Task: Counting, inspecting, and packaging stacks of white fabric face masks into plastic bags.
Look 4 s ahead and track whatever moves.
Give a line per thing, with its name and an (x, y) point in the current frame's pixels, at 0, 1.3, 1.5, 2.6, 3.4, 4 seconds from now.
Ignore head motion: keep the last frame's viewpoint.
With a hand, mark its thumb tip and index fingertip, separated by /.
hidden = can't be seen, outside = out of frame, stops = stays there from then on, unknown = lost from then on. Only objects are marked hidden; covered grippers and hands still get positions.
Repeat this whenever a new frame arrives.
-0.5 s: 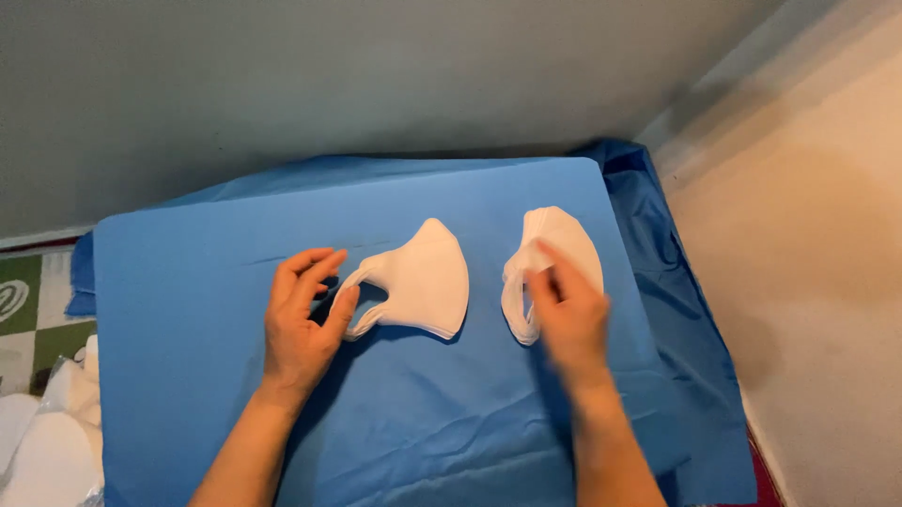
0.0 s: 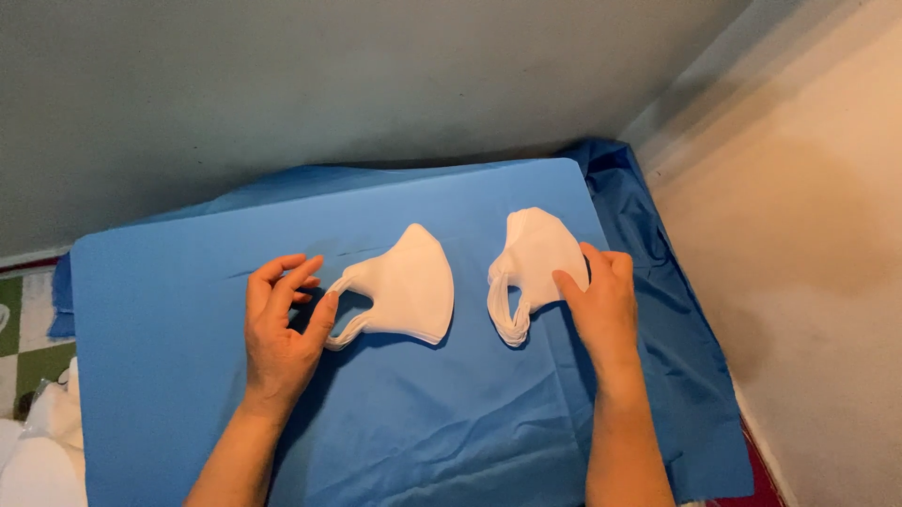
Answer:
white fabric face mask: (543, 259) (409, 290) (407, 291) (406, 289) (406, 289) hidden
white fabric face mask: hidden (543, 262) (543, 262) (536, 258) (489, 315) (410, 295)
left hand: (333, 295)/(316, 262) (336, 300)/(338, 279) (330, 297)/(335, 276) (339, 293)/(338, 269) (337, 336)/(316, 246) (337, 301)/(335, 274)
right hand: (558, 273)/(584, 252) (456, 293)/(457, 258) (453, 294)/(450, 263) (555, 252)/(573, 237) (534, 310)/(537, 300) (459, 279)/(451, 257)

